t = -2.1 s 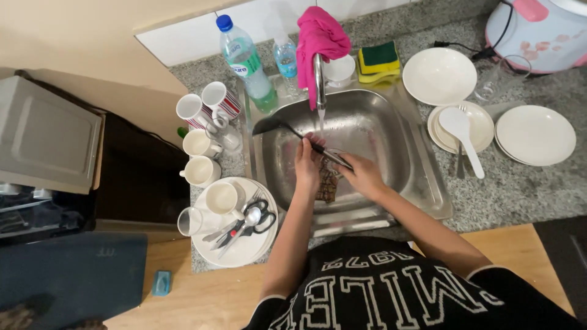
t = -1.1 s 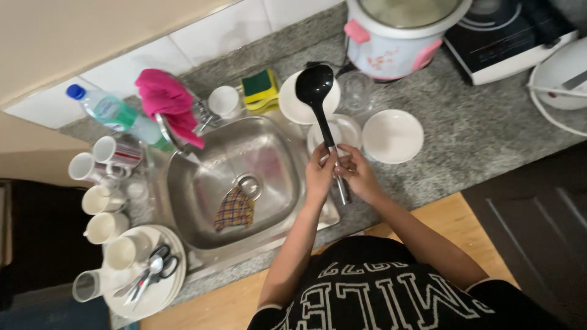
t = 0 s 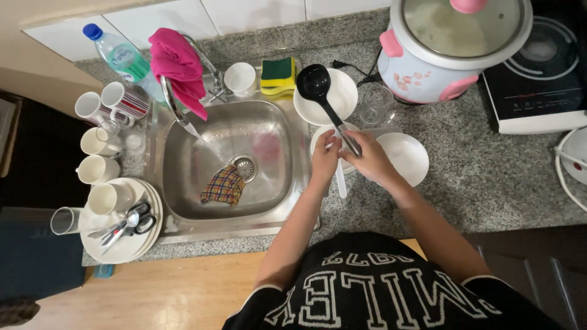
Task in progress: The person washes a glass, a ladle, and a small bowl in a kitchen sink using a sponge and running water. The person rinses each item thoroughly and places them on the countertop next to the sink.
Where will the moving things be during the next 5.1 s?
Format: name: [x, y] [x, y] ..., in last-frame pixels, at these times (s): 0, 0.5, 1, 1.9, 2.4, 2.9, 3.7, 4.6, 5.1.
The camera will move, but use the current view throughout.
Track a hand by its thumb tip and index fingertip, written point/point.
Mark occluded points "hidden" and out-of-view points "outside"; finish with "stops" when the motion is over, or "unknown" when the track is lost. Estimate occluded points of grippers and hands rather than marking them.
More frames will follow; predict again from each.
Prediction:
black ladle with steel handle: [337, 121] [334, 120] [324, 123] stops
clear drinking glass: [66, 221] [66, 221] [66, 221] [67, 220] [52, 225] [168, 166] [223, 147] [209, 148] [203, 152]
left hand: [337, 139]/[331, 132] [302, 148]/[300, 143] [196, 175]/[182, 168] [77, 225]/[43, 222] [68, 230]/[23, 224] [176, 179]/[145, 155] [207, 127]/[205, 122] [197, 136]/[206, 134] [197, 134]/[211, 139]
right hand: [339, 153]/[345, 133] [320, 149]/[318, 138] [213, 162]/[212, 157] [62, 234]/[40, 210] [41, 240]/[19, 213] [145, 174]/[156, 139] [236, 145]/[225, 152] [179, 159]/[193, 157] [203, 161]/[185, 159]

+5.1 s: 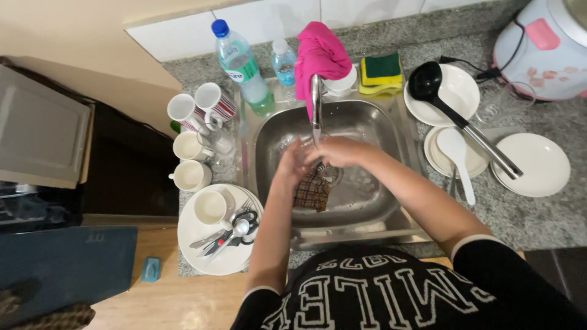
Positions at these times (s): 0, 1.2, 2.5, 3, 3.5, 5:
clear drinking glass: [309, 156] [323, 163] [315, 156] [314, 154] [319, 151] [328, 164]
left hand: [300, 136]/[310, 142] [302, 134]/[331, 149] [334, 169]/[313, 144] [329, 163]/[316, 143] [338, 161]/[313, 134] [342, 165]/[335, 158]
right hand: [326, 166]/[306, 164] [305, 136]/[314, 145] [302, 163]/[316, 164] [311, 168]/[308, 159] [310, 155]/[313, 155] [311, 133]/[327, 154]

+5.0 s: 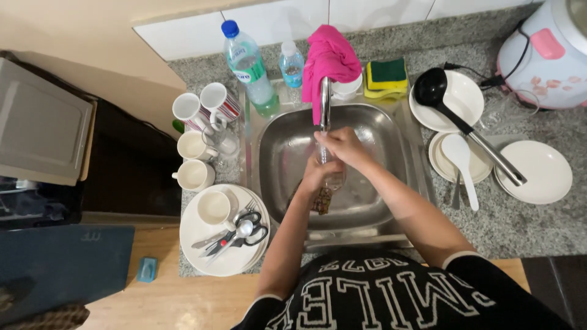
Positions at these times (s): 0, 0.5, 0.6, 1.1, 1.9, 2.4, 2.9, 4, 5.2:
clear drinking glass: [332, 167] [328, 165] [330, 165] [326, 152] [316, 156] [323, 155] [321, 148] [319, 157] [319, 153]
left hand: [346, 168]/[340, 160] [336, 169]/[335, 160] [320, 143]/[332, 145] [337, 152]/[320, 131] [311, 145]/[328, 144] [313, 131]/[328, 155] [340, 155]/[322, 133] [304, 147]/[316, 146] [309, 137]/[313, 145]
right hand: [316, 135]/[331, 156] [310, 128]/[322, 155] [313, 127]/[321, 148] [333, 145]/[320, 146] [298, 161]/[302, 143] [320, 138]/[317, 134] [342, 134]/[321, 138] [304, 147]/[313, 129] [308, 152]/[325, 131]

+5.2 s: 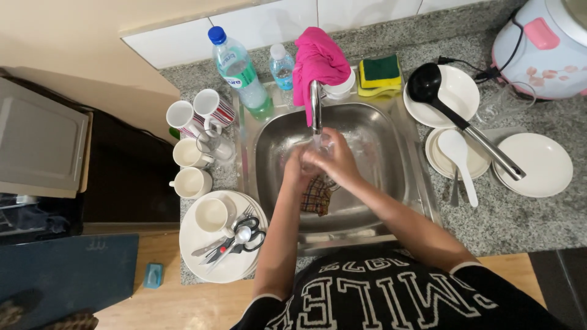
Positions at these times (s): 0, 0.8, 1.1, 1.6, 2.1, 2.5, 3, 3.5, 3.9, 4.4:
left hand: [303, 139]/[308, 146] [286, 146]/[291, 138] [294, 147]/[297, 139] [286, 148]/[308, 152] [297, 146]/[302, 145] [298, 140]/[312, 146] [301, 137]/[315, 141] [343, 157]/[314, 137] [323, 152]/[304, 137] [323, 164]/[330, 162]
right hand: [302, 155]/[319, 132] [314, 173]/[300, 167] [315, 170]/[300, 159] [316, 175]/[307, 168] [319, 175]/[305, 169] [301, 167]/[305, 161] [313, 148]/[312, 148] [332, 145]/[322, 140] [325, 130]/[323, 134] [292, 162]/[293, 144]

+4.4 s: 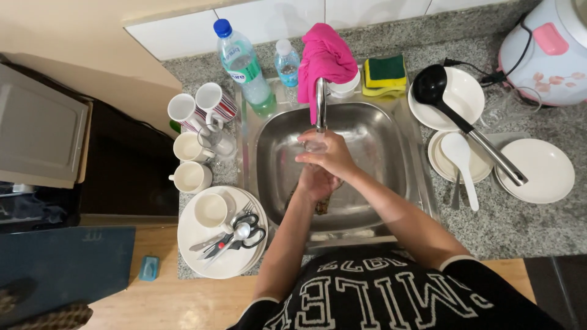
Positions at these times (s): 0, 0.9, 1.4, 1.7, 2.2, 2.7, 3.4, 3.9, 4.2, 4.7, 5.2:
clear drinking glass: [316, 154] [319, 153] [318, 165] [312, 156] [315, 157] [308, 158] [308, 154] [323, 169] [326, 162] [322, 160] [315, 156]
left hand: [325, 163]/[332, 160] [303, 134]/[331, 144] [320, 165]/[314, 135] [315, 173]/[297, 139] [298, 148]/[306, 143] [290, 145]/[297, 145] [288, 144]/[290, 144] [321, 181]/[315, 171] [321, 138]/[316, 150] [327, 156]/[301, 133] [310, 150]/[319, 149]
right hand: [295, 160]/[297, 141] [320, 168]/[318, 139] [330, 181]/[309, 135] [316, 161]/[317, 130] [321, 178]/[308, 163] [316, 173]/[299, 163] [311, 167]/[302, 159] [300, 146]/[323, 164] [328, 133]/[318, 140] [319, 140]/[321, 141] [297, 157]/[298, 142]

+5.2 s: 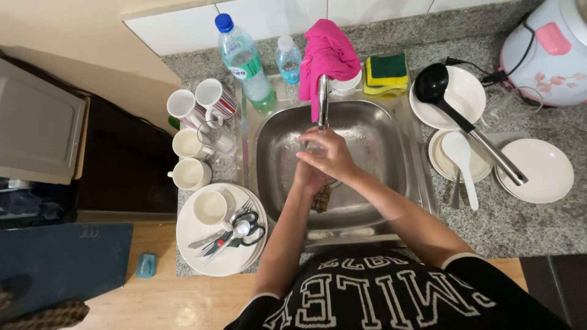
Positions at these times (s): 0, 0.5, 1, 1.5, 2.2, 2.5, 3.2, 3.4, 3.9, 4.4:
clear drinking glass: [316, 154] [324, 160] [313, 151] [325, 159] [317, 155] [317, 152] [326, 151] [325, 154] [318, 156] [324, 169]
left hand: [310, 148]/[319, 148] [318, 158]/[329, 158] [296, 136]/[317, 143] [330, 145]/[320, 148] [302, 152]/[311, 150] [304, 153]/[318, 149] [346, 144]/[328, 131] [338, 135]/[327, 125] [305, 150]/[310, 153] [308, 153]/[320, 172]
right hand: [297, 155]/[298, 140] [315, 129]/[310, 136] [312, 162]/[300, 144] [334, 123]/[314, 141] [302, 155]/[313, 140] [313, 173]/[309, 139] [332, 145]/[319, 158] [331, 152]/[313, 168] [306, 165]/[309, 133] [302, 157]/[304, 144]

